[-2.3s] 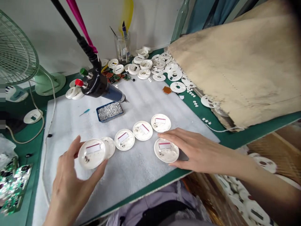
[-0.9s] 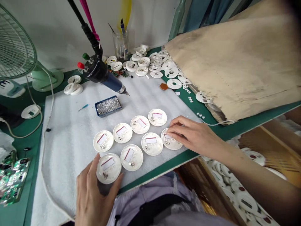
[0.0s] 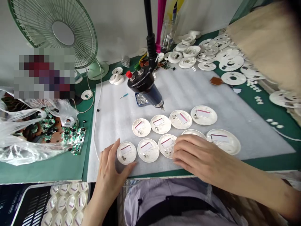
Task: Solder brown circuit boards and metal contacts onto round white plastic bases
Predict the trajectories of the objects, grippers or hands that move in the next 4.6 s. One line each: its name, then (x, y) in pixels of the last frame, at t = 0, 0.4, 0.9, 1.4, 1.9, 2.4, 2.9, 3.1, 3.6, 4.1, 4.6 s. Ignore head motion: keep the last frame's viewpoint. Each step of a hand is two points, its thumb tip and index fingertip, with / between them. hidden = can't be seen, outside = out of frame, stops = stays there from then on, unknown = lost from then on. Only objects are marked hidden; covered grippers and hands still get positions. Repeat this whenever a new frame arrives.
brown circuit board: hidden hidden hidden hidden (75, 136) (121, 145) (262, 172) (219, 144) (209, 110) (206, 113) (206, 112)
left hand: (128, 160)/(118, 141) (150, 136)/(144, 115) (162, 132)/(161, 107) (163, 133)/(162, 111) (82, 137)/(78, 137) unknown
right hand: (179, 158)/(176, 155) (175, 127)/(186, 116) (182, 125)/(182, 111) (187, 119)/(176, 117) (190, 121)/(178, 113) (232, 152)/(215, 140) unknown

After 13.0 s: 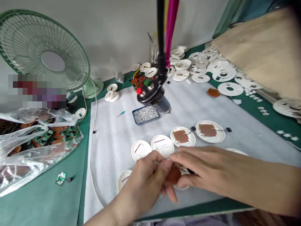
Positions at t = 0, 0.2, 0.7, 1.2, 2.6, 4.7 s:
brown circuit board: (173, 174) (166, 153) (161, 145) stops
brown circuit board panel: hidden hidden hidden hidden (4, 175) outside
left hand: (174, 155)/(173, 171) (158, 152)/(156, 154) (159, 157)/(160, 144) (159, 155)/(160, 144) (4, 181)/outside (154, 198)/(152, 223)

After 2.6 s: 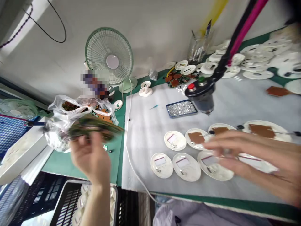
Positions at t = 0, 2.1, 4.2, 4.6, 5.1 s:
brown circuit board: hidden (198, 171) (176, 137) stops
brown circuit board panel: (94, 127) (196, 203) outside outside outside
left hand: (96, 129)/(79, 125) (196, 170)/(190, 192) outside outside outside

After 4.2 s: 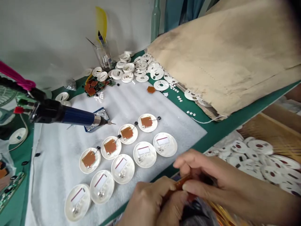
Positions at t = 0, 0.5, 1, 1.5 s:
brown circuit board: (182, 183) (166, 143) (164, 142) (161, 143)
brown circuit board panel: (168, 193) (169, 182) (164, 185) (160, 187)
left hand: (182, 185)/(183, 206) (161, 169)/(166, 181) (164, 160)/(169, 162) (156, 171)/(162, 188)
right hand: (189, 185)/(179, 180) (173, 146)/(169, 137) (172, 146)/(166, 138) (167, 191)/(159, 178)

